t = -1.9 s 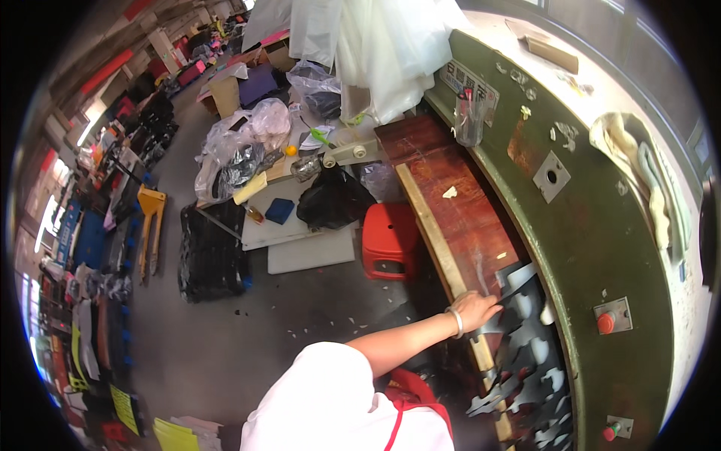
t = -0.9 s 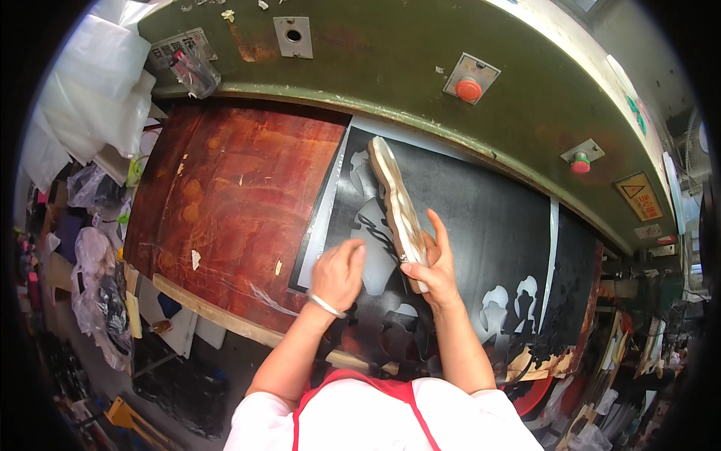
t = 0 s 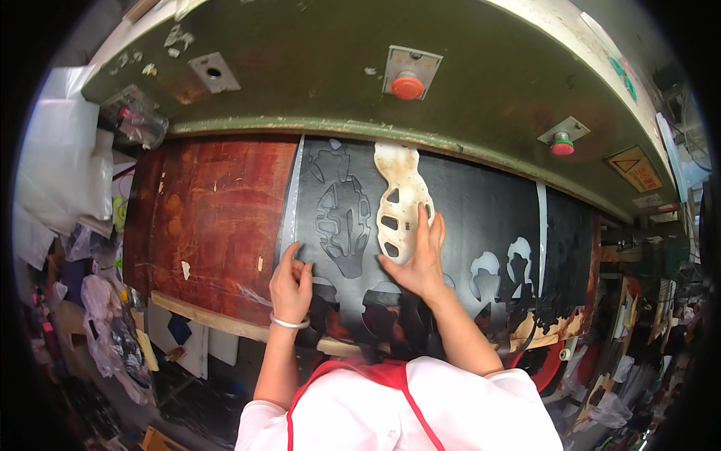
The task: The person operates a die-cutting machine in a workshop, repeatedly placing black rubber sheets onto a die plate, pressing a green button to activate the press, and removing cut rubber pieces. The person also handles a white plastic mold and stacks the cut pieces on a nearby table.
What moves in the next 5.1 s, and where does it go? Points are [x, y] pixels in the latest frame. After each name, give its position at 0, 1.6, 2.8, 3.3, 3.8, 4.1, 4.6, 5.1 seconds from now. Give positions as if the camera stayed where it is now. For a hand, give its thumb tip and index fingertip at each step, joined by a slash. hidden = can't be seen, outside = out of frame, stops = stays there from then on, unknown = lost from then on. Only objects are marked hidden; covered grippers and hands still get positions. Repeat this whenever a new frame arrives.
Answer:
white shoe-shaped cutting die: [403, 203] [401, 193] [471, 215] [461, 158] [461, 158] [461, 158] [477, 223] [487, 295]
black rubber sheet with many cutouts: [434, 242] [434, 242] [434, 242] [423, 211] [437, 191] [443, 203] [429, 286] [429, 286]
red wooden sliding table: [349, 242] [349, 242] [387, 254] [380, 226] [447, 202] [452, 202] [369, 241] [398, 260]
left hand: [308, 267]/[297, 247] [323, 251]/[321, 231] [318, 271]/[317, 262] [295, 231]/[289, 234] [285, 190]/[279, 190] [277, 200]/[272, 198] [266, 264]/[261, 245] [411, 320]/[413, 312]
right hand: [389, 257]/[424, 209] [389, 243]/[418, 195] [448, 246]/[493, 228] [537, 127]/[582, 139] [539, 207]/[548, 216] [537, 230]/[531, 235] [438, 261]/[490, 228] [461, 309]/[505, 274]

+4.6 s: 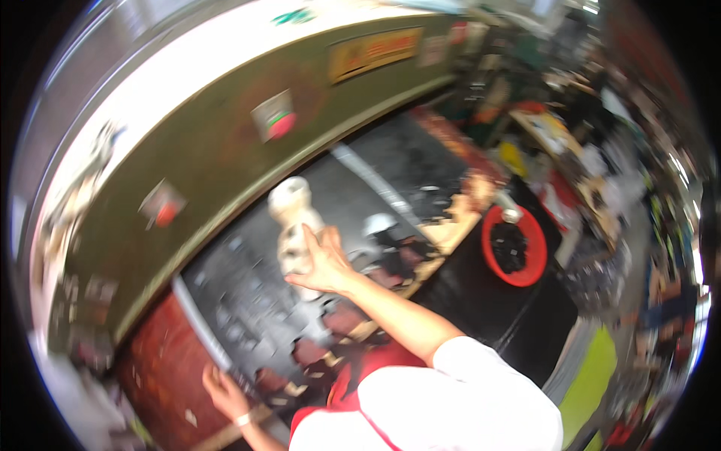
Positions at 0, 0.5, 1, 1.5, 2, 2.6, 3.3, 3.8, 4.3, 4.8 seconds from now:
white shoe-shaped cutting die: [297, 231] [335, 268] [412, 228] [464, 209] [462, 226] stops
black rubber sheet with many cutouts: [299, 299] [299, 299] [299, 299] [299, 299] [329, 300] [333, 314] [311, 300] [328, 313] [319, 327] [300, 337]
red wooden sliding table: [282, 304] [303, 299] stops
cut black rubber piece: [251, 346] [251, 346] [251, 346] [251, 346] [251, 346] [251, 346] [251, 346] [251, 346] [251, 346] [279, 343]
cut black rubber piece: [282, 315] [282, 315] [282, 315] [282, 315] [282, 315] [282, 315] [249, 319] [299, 325] [94, 290] hidden
cut black rubber piece: hidden [321, 285] [332, 276] [332, 275] [299, 274] hidden hidden hidden hidden hidden
left hand: [222, 374]/[210, 366] [320, 329]/[317, 323] [356, 304]/[360, 318] [357, 319]/[356, 307] [266, 251]/[278, 256] [74, 210]/[81, 202] [226, 315]/[232, 311] [288, 317]/[303, 316] [42, 258]/[55, 255] [346, 385]/[330, 368]
right hand: [301, 278]/[312, 223] [336, 292]/[348, 239] [421, 236]/[423, 205] [447, 243]/[457, 220] [351, 297]/[350, 312] [355, 332]/[370, 335] [350, 312]/[364, 312] [302, 324]/[315, 321] [341, 337]/[351, 337] [340, 350]/[349, 353]

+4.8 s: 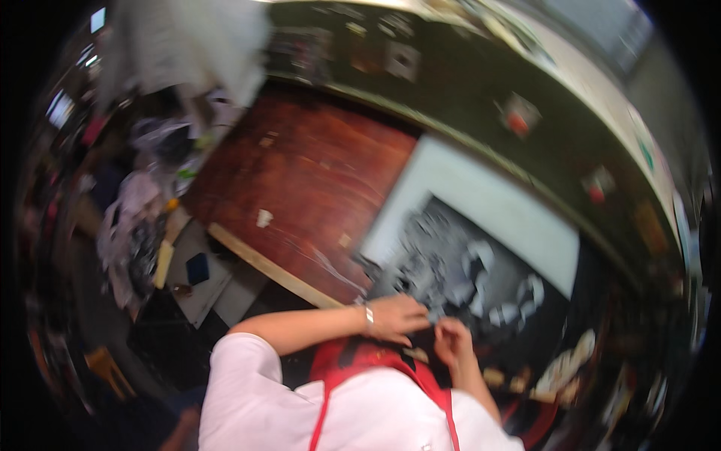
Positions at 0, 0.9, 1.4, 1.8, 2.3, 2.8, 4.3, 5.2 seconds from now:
black rubber sheet with many cutouts: [467, 288] [437, 295] [410, 301] [410, 301] [410, 301] [382, 342] [118, 355] [118, 355]
cut black rubber piece: [419, 265] [421, 220] [275, 126] [289, 170] [300, 202] stops
left hand: [406, 343]/[423, 323] [458, 239]/[452, 238] [245, 59]/[255, 79] [256, 135]/[256, 129] [355, 267]/[358, 240] [344, 346]/[343, 325] [109, 384]/[109, 387] [313, 443]/[315, 438]
right hand: [446, 324]/[444, 333] [432, 256]/[446, 244] [468, 254]/[480, 253] [521, 317]/[525, 314] [527, 338]/[533, 343] [534, 324]/[541, 322] [118, 313]/[118, 301] [219, 433]/[219, 431]

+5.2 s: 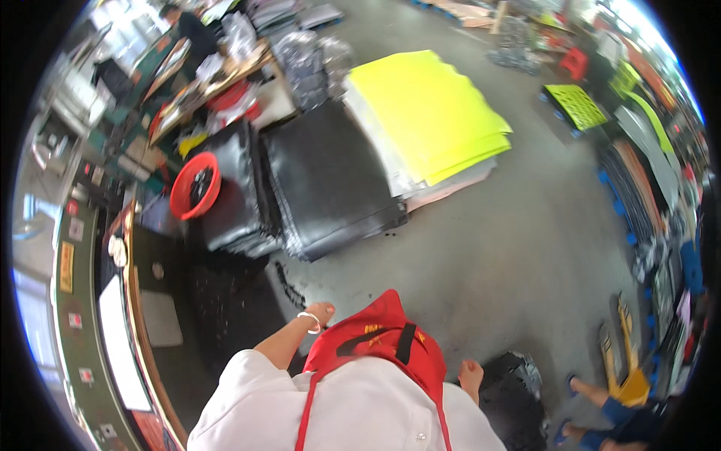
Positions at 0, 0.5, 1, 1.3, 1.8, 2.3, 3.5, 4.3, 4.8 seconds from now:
black rubber sheet: [329, 180] [329, 180] [332, 187] [324, 180] [318, 156] [350, 109] [101, 353] [142, 350] [173, 346]
left hand: [332, 313]/[332, 314] [322, 284]/[324, 284] [323, 252]/[310, 258] [320, 249]/[312, 258] [335, 206]/[331, 211] [343, 184]/[341, 173] unknown
right hand: [460, 363]/[462, 363] [438, 271]/[439, 269] [453, 273]/[455, 276] [419, 233]/[423, 237] [396, 187]/[396, 186] [355, 105]/[345, 98] [180, 326]/[184, 328] [133, 263]/[132, 260] [125, 273]/[124, 270]

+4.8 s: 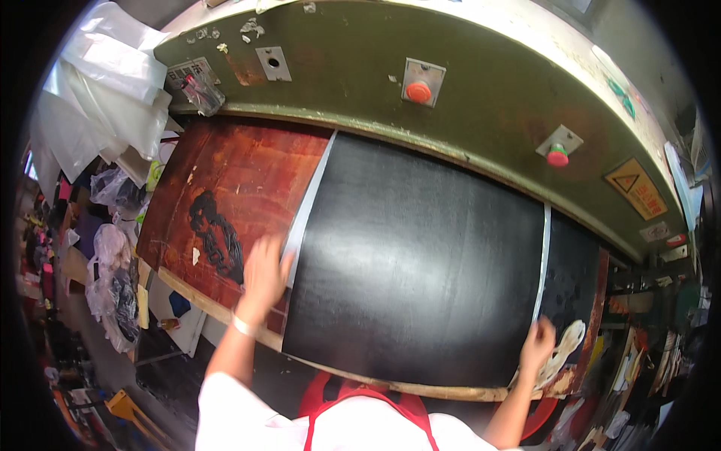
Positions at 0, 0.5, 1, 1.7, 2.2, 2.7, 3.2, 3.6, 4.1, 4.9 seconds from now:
white shoe-shaped cutting die: [561, 353] [561, 353] hidden hidden hidden hidden hidden [410, 221] [375, 195] [382, 176]
black rubber sheet: [417, 259] [416, 247] [427, 255] [404, 252] [401, 253] [397, 251] [395, 236] [414, 225] stops
red wooden sliding table: [372, 254] [372, 254] [372, 254] [372, 254] [372, 254] [372, 254] [372, 254] [372, 254] [372, 254] [383, 213]
white cutting board: [310, 209] [411, 279] [424, 285] [388, 250] stops
left hand: [290, 253]/[282, 237] [307, 229]/[292, 218] [307, 241]/[296, 231] [320, 233]/[308, 224] [324, 236]/[311, 225] [324, 238]/[311, 227] [332, 233]/[320, 219] [334, 245]/[327, 229] [331, 231]/[325, 214] [346, 187]/[344, 186]
right hand: [535, 325]/[541, 318] [524, 325]/[535, 318] [526, 362]/[549, 351] unknown

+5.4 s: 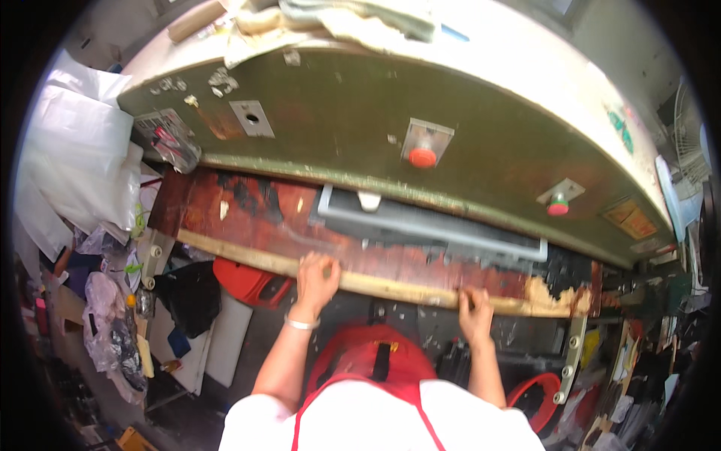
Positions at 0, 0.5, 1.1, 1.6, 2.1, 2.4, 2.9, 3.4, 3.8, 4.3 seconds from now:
white shoe-shaped cutting die: [370, 201] [370, 201] [369, 236] [398, 247] [411, 267] [404, 273] [406, 249] [410, 241] [413, 235] [416, 227]
red wooden sliding table: [377, 248] [324, 250] [324, 250] [324, 250] [324, 250] [324, 250] [324, 250] [383, 263] [387, 247] [314, 235]
cut black rubber piece: hidden hidden hidden hidden [349, 280] [345, 281] [351, 241] stops
left hand: [335, 266]/[332, 268] [381, 262]/[375, 250] [325, 300]/[320, 284] [352, 309]/[346, 302] [350, 337]/[342, 338] [358, 319]/[346, 334] [343, 292]/[333, 299] [358, 249]/[353, 251] [359, 250]/[353, 254] [366, 289]/[363, 286]
right hand: [463, 297]/[464, 294] [426, 247]/[429, 240] [345, 301]/[367, 263] [391, 300]/[403, 264] [398, 320]/[424, 278] [397, 332]/[425, 288] [406, 280]/[443, 245] [541, 198]/[578, 211] [462, 279]/[465, 274] [439, 257]/[456, 236]

